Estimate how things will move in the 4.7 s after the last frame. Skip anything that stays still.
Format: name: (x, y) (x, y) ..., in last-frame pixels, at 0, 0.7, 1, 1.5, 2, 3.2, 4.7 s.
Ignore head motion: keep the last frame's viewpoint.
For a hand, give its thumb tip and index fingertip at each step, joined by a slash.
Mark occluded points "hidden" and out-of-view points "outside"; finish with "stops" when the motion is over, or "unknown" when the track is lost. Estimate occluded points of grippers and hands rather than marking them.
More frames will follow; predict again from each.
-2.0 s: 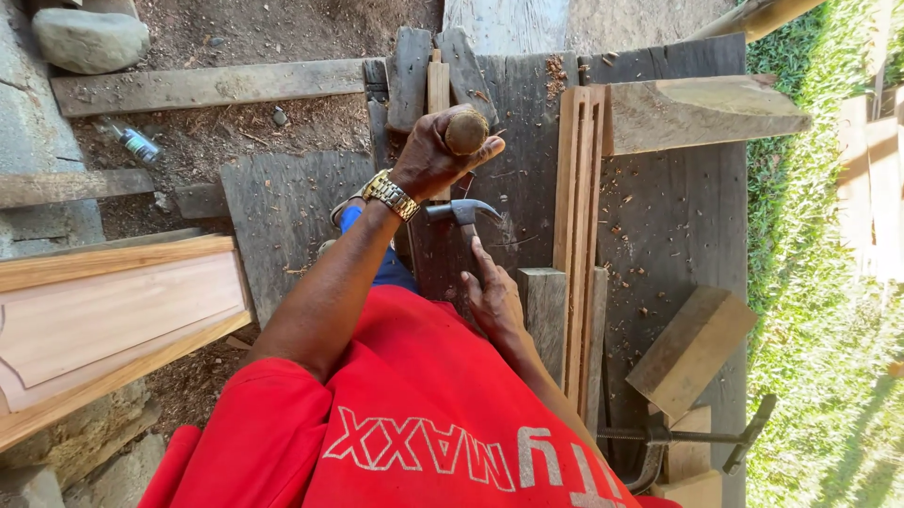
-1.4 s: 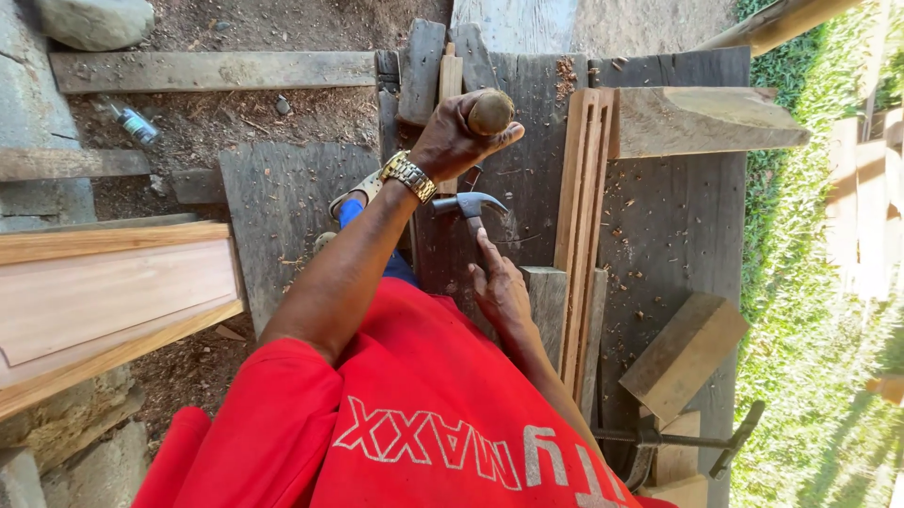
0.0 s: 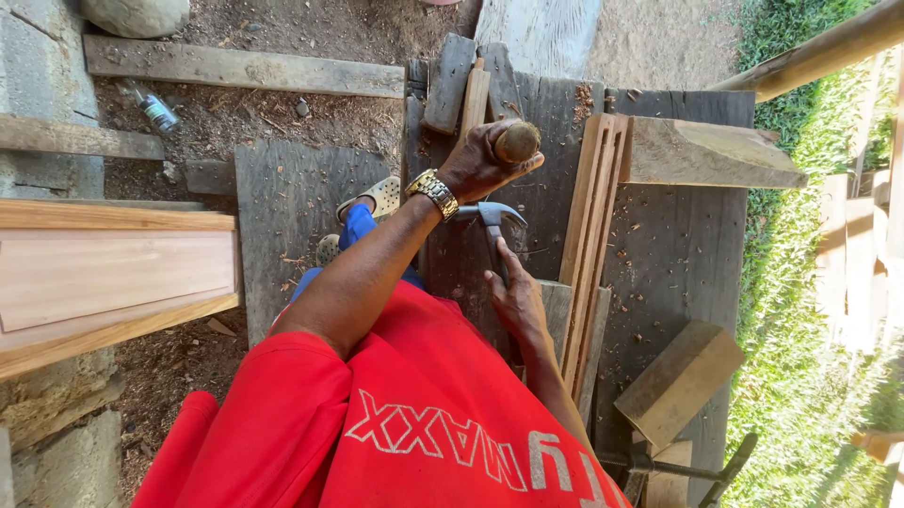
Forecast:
claw hammer: (496, 243) (685, 217) (567, 185) (578, 187) (569, 237) (551, 256) (553, 209)
wide chisel with thick light wooden handle: (510, 145) (503, 154) (500, 165) (499, 163) (504, 153) (510, 150) (503, 173)
left hand: (543, 164)/(529, 145) (537, 168)/(520, 154) (525, 178)/(519, 158) (518, 179)/(512, 162) (534, 172)/(522, 156) (542, 169)/(531, 151) (532, 187)/(530, 157)
right hand: (487, 274)/(501, 237) (627, 265)/(705, 233) (560, 247)/(603, 197) (564, 243)/(612, 194) (542, 276)/(578, 240) (526, 293)/(558, 254) (544, 266)/(570, 218)

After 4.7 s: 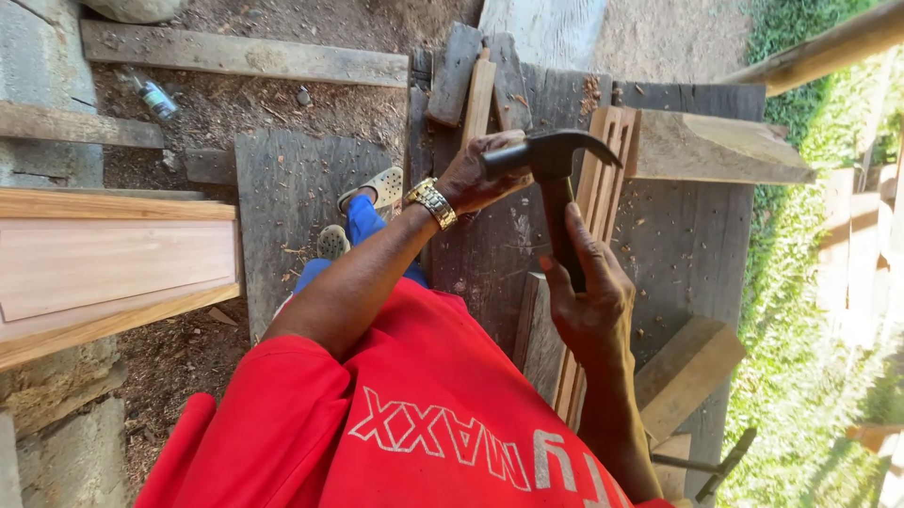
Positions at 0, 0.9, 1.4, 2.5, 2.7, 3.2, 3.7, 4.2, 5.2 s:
claw hammer: (557, 200) (557, 210) (577, 230) (579, 226) (582, 223) (602, 217) (540, 207) (594, 205) (549, 226)
wide chisel with thick light wooden handle: (506, 165) (511, 165) (504, 139) (506, 156) (507, 157) (504, 167) (500, 173) stops
left hand: (534, 180)/(533, 150) (533, 183)/(531, 145) (535, 158)/(527, 142) (535, 176)/(529, 151) (535, 176)/(528, 156) (536, 184)/(524, 166) (529, 193)/(526, 163) (531, 188)/(520, 162) (524, 192)/(520, 169)
right hand: (546, 258)/(574, 209) (541, 263)/(566, 216) (549, 277)/(586, 238) (551, 274)/(591, 231) (553, 273)/(596, 229) (570, 268)/(618, 222) (541, 259)/(565, 212) (568, 264)/(620, 218) (539, 274)/(575, 230)

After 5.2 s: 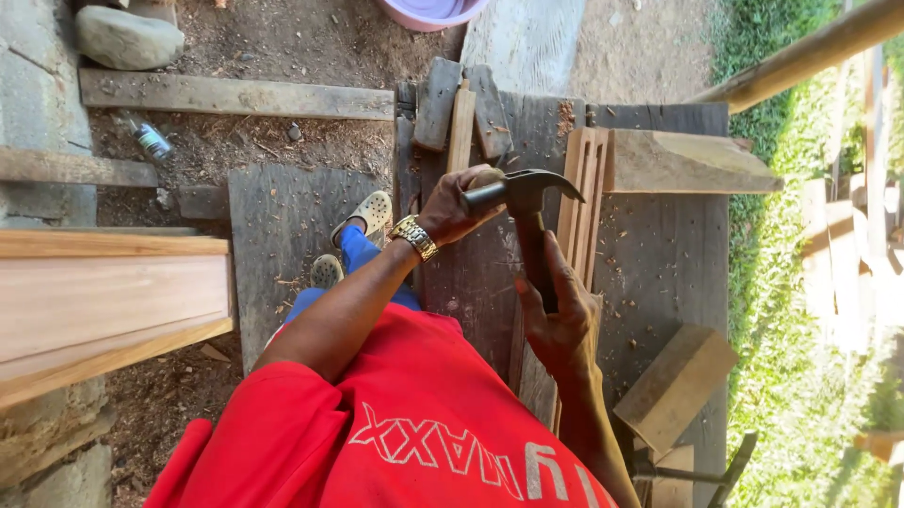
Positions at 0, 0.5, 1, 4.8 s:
claw hammer: (530, 233) (572, 298) (567, 321) (579, 333)
wide chisel with thick light wooden handle: (479, 185) (468, 204) (435, 204) (528, 213)
right hand: (523, 280)/(554, 235) (554, 323)/(572, 314) (547, 333)/(581, 330) (550, 346)/(583, 346)

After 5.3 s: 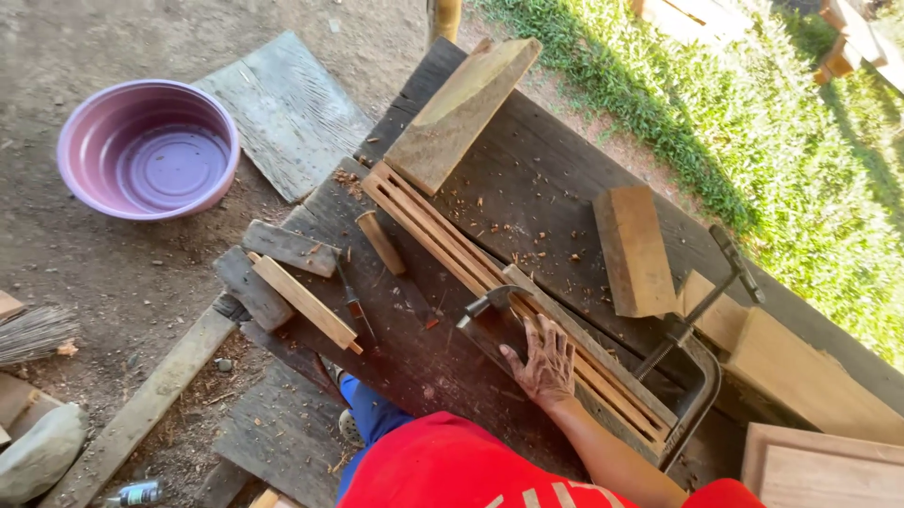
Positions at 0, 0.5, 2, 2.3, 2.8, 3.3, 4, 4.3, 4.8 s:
claw hammer: (511, 316) (504, 319) (499, 326) (500, 319) (500, 328) (493, 317) stops
right hand: (504, 347)/(528, 316) (498, 350)/(520, 318) (500, 352)/(522, 327) (497, 347)/(519, 322) (503, 354)/(521, 334) (494, 343)/(513, 326) stops

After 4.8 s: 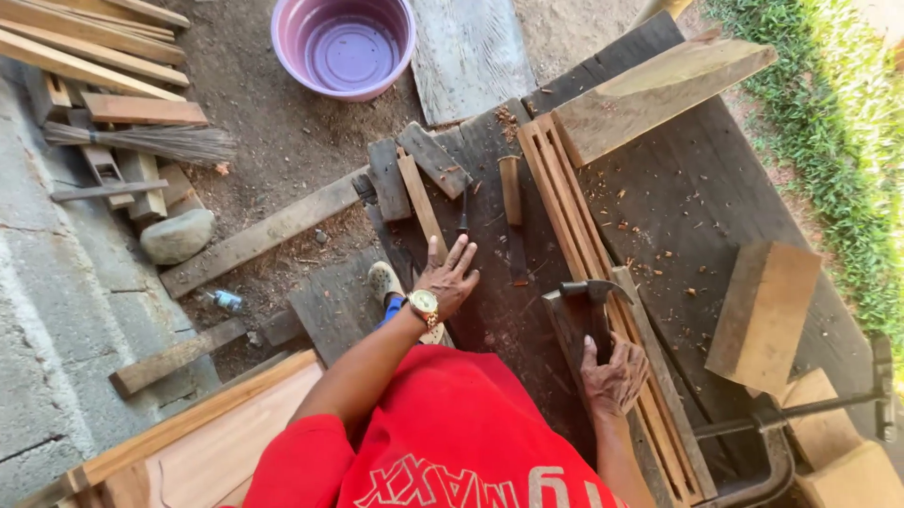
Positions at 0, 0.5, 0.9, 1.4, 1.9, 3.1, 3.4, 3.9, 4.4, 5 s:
claw hammer: (599, 315) (595, 311) (596, 320) (589, 318) (583, 321) (578, 326) (557, 294) (533, 295) (455, 277) (546, 279)
narrow chisel with dark reddish handle: (463, 222) (474, 220) (395, 191) (397, 215) (404, 217) (435, 227) (440, 237) (436, 248) (431, 254) (443, 244)
left hand: (463, 285)/(473, 272) (482, 264)/(500, 257) (407, 193)/(395, 175) (417, 206)/(411, 207) (426, 206)/(418, 216) (456, 224)/(441, 235) (461, 245)/(440, 248) (451, 252)/(434, 256) (453, 262)/(445, 249) (454, 251)/(437, 253)
right hand: (591, 340)/(617, 335) (586, 339)/(610, 333) (587, 345)/(612, 340) (579, 340)/(605, 335) (564, 341)/(589, 342) (557, 346)/(583, 344) (533, 331)/(566, 316) (495, 312)/(530, 313) (464, 311)/(478, 300) (480, 303)/(512, 297)

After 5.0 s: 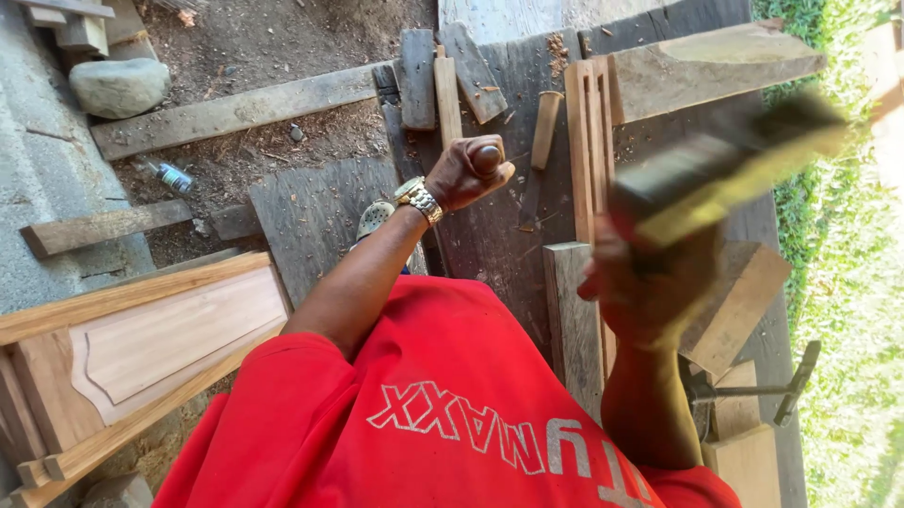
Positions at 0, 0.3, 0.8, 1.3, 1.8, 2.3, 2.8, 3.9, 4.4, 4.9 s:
claw hammer: (685, 205) (544, 174) (656, 185) (523, 193) (692, 268) (538, 190) (519, 204) (575, 301) stops
narrow chisel with dark reddish handle: (483, 161) (483, 165) (484, 162) (469, 171) (480, 166) (447, 174) (460, 181) (491, 175) (483, 174) (480, 169)
left hand: (512, 168)/(492, 165) (513, 175)/(501, 167) (513, 172)/(494, 167) (502, 183)/(504, 163) (511, 176)/(491, 173) (490, 184)/(485, 165) (509, 184)/(499, 177) (509, 171)/(503, 160) (505, 164)/(486, 164) (502, 165)/(485, 171)
right hand: (593, 219)/(629, 219) (541, 216)/(549, 203) (589, 210)/(617, 219) (529, 228)/(540, 225) (609, 245)/(602, 248) (532, 232)/(556, 219) (523, 242)/(545, 232) (562, 310)/(569, 323) (559, 311)/(563, 325) (554, 310)/(559, 327)

